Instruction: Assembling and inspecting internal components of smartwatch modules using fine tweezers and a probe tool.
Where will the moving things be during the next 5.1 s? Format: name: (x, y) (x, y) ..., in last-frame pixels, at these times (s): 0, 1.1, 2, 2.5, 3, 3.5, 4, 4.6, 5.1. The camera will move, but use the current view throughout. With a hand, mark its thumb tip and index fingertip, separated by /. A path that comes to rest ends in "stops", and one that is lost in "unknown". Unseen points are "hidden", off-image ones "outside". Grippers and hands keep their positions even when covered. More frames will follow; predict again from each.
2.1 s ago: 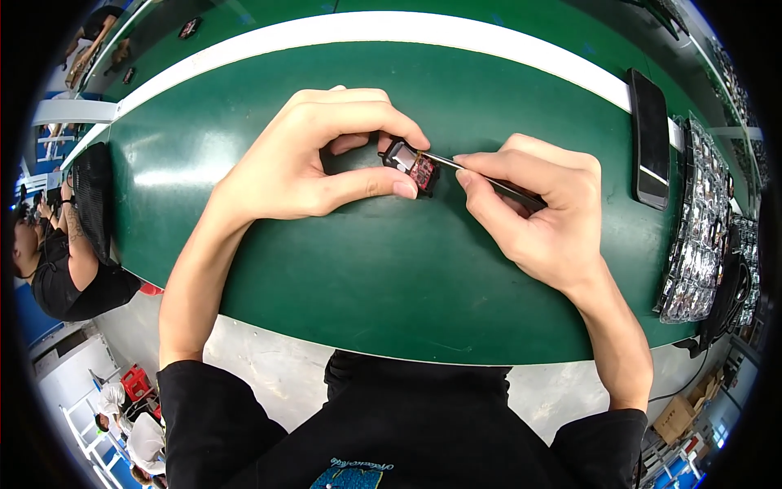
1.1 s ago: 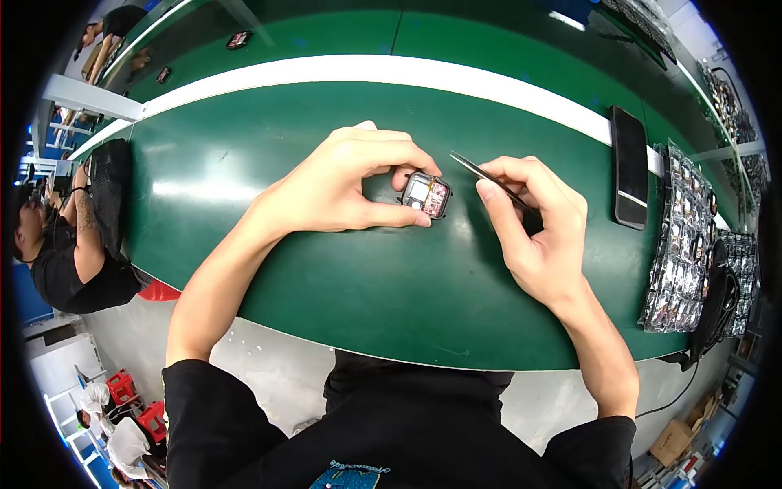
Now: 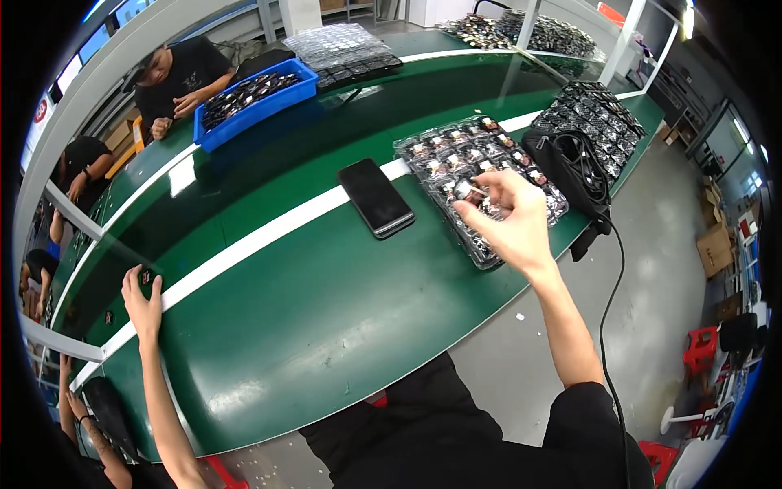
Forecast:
metal tweezers: (486, 196) (447, 226) (299, 287) (296, 296) (295, 295) (296, 296) (293, 297) (296, 302) (296, 303)
open black smartwatch module: (147, 276) (246, 302) (239, 310) (243, 309) (243, 309) (244, 308) (244, 309) (245, 317) (245, 316)
left hand: (155, 278)/(140, 266) (280, 321)/(262, 268) (276, 329)/(267, 295) (273, 331)/(267, 298) (272, 332)/(266, 297) (271, 328)/(261, 298) (271, 327)/(261, 302) (267, 339)/(263, 307) (269, 338)/(265, 311)
right hand: (461, 213)/(482, 190) (435, 229)/(430, 219) (293, 290)/(286, 287) (292, 300)/(290, 298) (291, 299)/(288, 297) (295, 299)/(286, 292) (290, 300)/(280, 293) (293, 304)/(289, 303) (292, 307)/(284, 303)

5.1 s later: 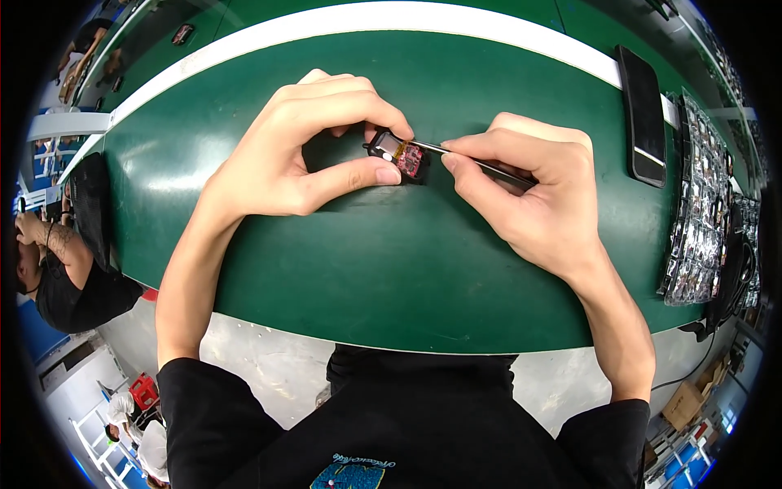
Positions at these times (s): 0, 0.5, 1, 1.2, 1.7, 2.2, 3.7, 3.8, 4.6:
metal tweezers: (472, 161) (474, 166) (473, 124) (460, 153) (439, 153) (726, 135) (514, 113) (511, 114) (482, 166)
open black smartwatch module: (398, 155) (397, 155) (406, 147) (415, 150) (421, 167) (717, 133) hidden hidden hidden
open black smartwatch module: (182, 34) (182, 34) (182, 34) (182, 34) (182, 34) (215, 21) (415, 149) (415, 145) (414, 158)
left hand: (381, 185)/(401, 137) (381, 184)/(399, 137) (394, 187)/(419, 122) (390, 196)/(430, 114) (366, 169)/(402, 108) (232, 20)/(213, 3) (405, 178)/(428, 103) (405, 180)/(428, 107) (398, 194)/(419, 132)
right hand: (460, 162)/(451, 146) (462, 166)/(454, 150) (463, 135)/(459, 117) (441, 168)/(444, 127) (425, 196)/(440, 142) (709, 131)/(716, 132) (503, 118)/(493, 115) (506, 118)/(494, 115) (477, 171)/(469, 161)

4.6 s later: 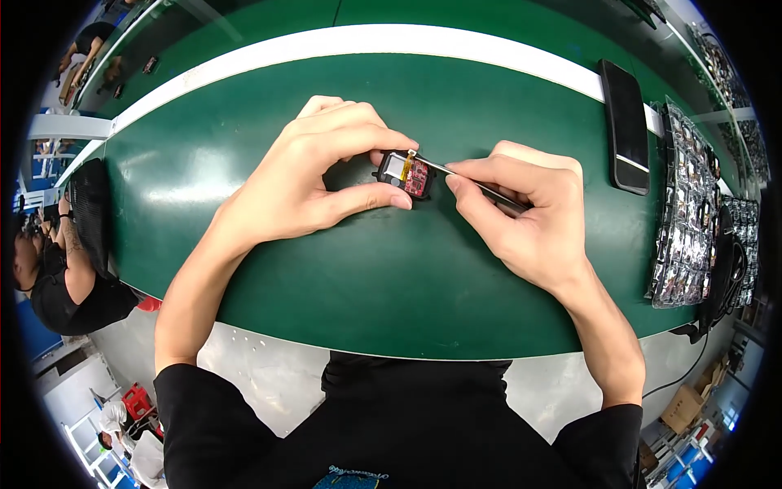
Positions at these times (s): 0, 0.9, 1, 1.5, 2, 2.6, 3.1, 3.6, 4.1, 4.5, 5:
metal tweezers: (469, 181) (463, 182) (463, 182) (468, 181) (468, 186) (468, 185) (492, 155) (460, 199) (528, 203) (714, 199) (711, 192)
open black smartwatch module: (404, 175) (409, 166) (409, 166) (402, 173) (401, 178) (402, 175) (405, 172) (416, 204) (591, 223) (722, 207) hidden
open black smartwatch module: (150, 65) (150, 65) (150, 65) (150, 65) (150, 65) (150, 65) (150, 65) (150, 65) (150, 65) (202, 30) (330, 60)
left hand: (391, 208)/(410, 150) (397, 203)/(402, 148) (397, 203)/(402, 148) (384, 212)/(395, 148) (387, 216)/(401, 155) (388, 204)/(400, 159) (393, 205)/(410, 150) (396, 220)/(436, 157) (277, 62)/(269, 37) (215, 35)/(209, 21) (311, 94)/(331, 44)
right hand: (464, 186)/(457, 177) (457, 182)/(449, 159) (457, 181)/(449, 159) (457, 183)/(450, 165) (455, 187)/(447, 171) (454, 185)/(446, 170) (476, 159)/(478, 148) (426, 217)/(438, 165) (508, 205)/(534, 154) (704, 186)/(715, 191) (704, 176)/(710, 183)

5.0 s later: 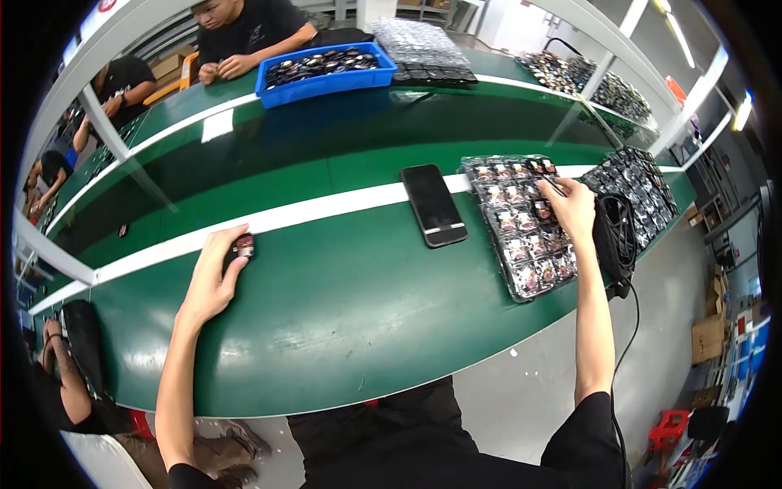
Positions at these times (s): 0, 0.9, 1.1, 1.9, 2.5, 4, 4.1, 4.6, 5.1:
metal tweezers: (556, 187) (333, 277) (332, 286) (330, 288) (330, 289) (335, 274) (330, 272) (329, 301) (333, 288)
open black smartwatch module: (242, 248) (274, 285) (280, 292) (278, 288) (276, 294) (278, 293) (277, 294) (280, 305) (309, 284)
left hand: (239, 262)/(244, 228) (294, 306)/(291, 277) (295, 314)/(298, 282) (297, 310)/(293, 283) (288, 317)/(292, 287) (293, 319)/(295, 286) (295, 321)/(295, 286) (303, 329)/(307, 275) (273, 285)/(273, 260)
right hand: (540, 182)/(554, 181) (323, 283)/(318, 277) (326, 288)/(320, 282) (325, 292)/(316, 280) (324, 292)/(318, 285) (329, 279)/(326, 272) (327, 277)/(323, 268) (320, 319)/(316, 286) (329, 300)/(331, 271)

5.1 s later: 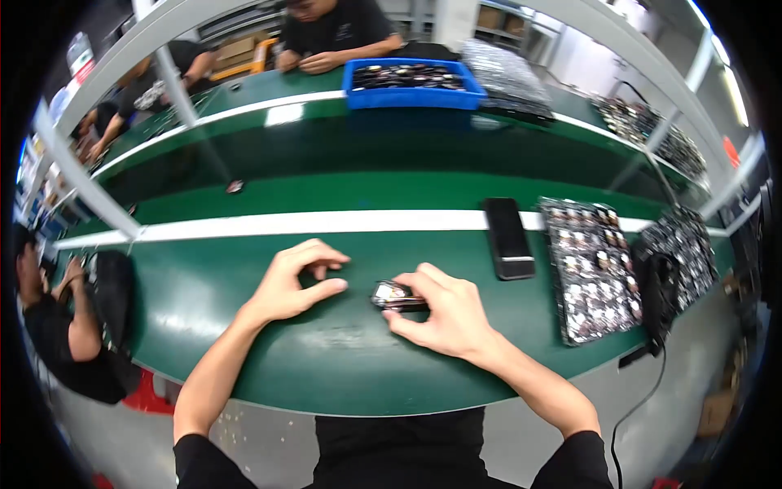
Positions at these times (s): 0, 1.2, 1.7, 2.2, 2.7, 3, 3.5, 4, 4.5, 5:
metal tweezers: (402, 301) (569, 257) (443, 282) (423, 281) (415, 288) (409, 299) (405, 297) (403, 295) stops
open black smartwatch module: (235, 187) (284, 188) (363, 285) stops
left hand: (338, 286)/(343, 261) (285, 195)/(278, 177) (367, 299)/(375, 256) (363, 311)/(372, 263) (359, 316)/(368, 277) (361, 318)/(369, 283) stops
right hand: (396, 313)/(403, 285) (559, 235)/(558, 261) (427, 278)/(445, 293) (405, 293)/(424, 289) (406, 293)/(402, 281) (399, 301)/(395, 292) (396, 298)/(394, 293) (395, 296)/(394, 291) (397, 296)/(394, 286) (393, 296)/(388, 285)

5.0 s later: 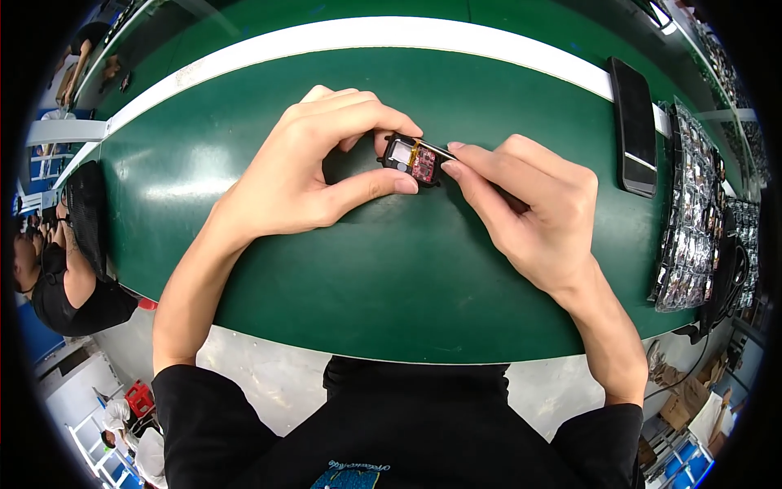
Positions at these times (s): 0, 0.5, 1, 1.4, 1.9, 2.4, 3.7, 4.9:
metal tweezers: (472, 170) (478, 177) (475, 181) (476, 182) (475, 182) (475, 181) (462, 176) (419, 172)
open black smartwatch module: (413, 160) (404, 169) (403, 174) (404, 175) (405, 173) (404, 173) (409, 169) (401, 176)
left hand: (395, 193)/(411, 138) (382, 204)/(411, 147) (389, 203)/(409, 159) (390, 201)/(409, 159) (390, 199)/(412, 157) (389, 201)/(411, 158) (399, 201)/(408, 152) (366, 209)/(395, 141)
right hand: (460, 169)/(457, 150) (458, 178)/(456, 163) (461, 178)/(458, 171) (462, 180)/(456, 172) (455, 181)/(452, 168) (461, 180)/(454, 175) (450, 182)/(448, 167) (403, 206)/(416, 154)

